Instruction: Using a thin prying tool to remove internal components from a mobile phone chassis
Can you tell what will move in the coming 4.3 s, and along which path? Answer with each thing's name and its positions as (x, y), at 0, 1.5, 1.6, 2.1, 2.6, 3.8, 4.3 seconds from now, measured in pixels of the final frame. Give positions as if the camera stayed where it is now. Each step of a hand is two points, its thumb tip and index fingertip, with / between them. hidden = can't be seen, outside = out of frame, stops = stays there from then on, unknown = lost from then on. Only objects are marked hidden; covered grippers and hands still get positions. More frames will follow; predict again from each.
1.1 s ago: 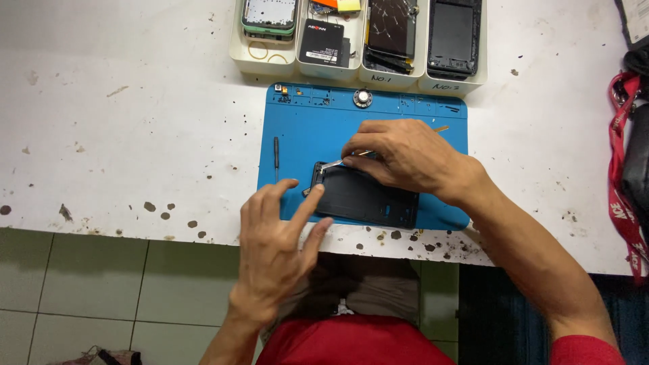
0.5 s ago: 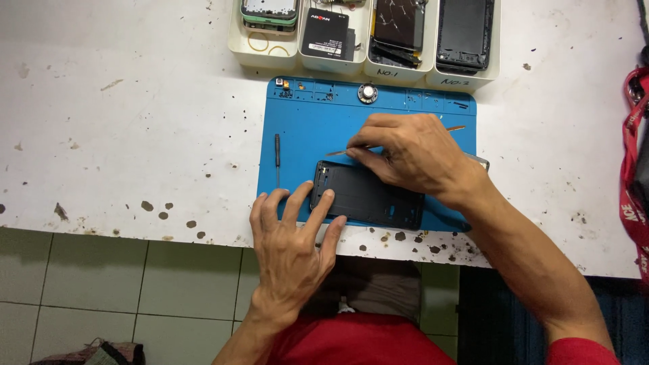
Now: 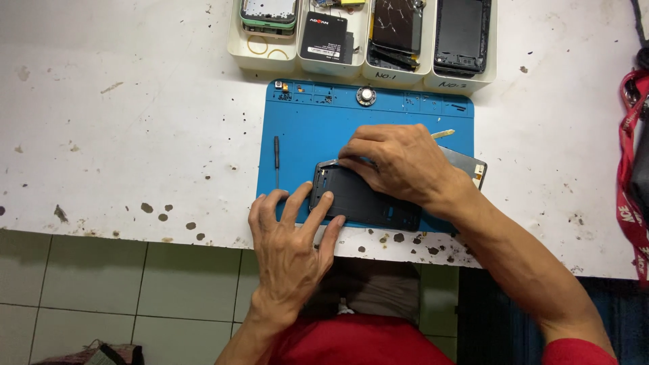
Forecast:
thin metal prying tool: (385, 148) (378, 139) (377, 138) (373, 133) (373, 141) (363, 117) (363, 116)
right hand: (341, 158)/(346, 156) (341, 154)/(338, 154) (341, 155)/(338, 153) (338, 153)/(335, 152) (339, 163)/(333, 161) (325, 163)/(334, 158) (325, 165)/(332, 159)

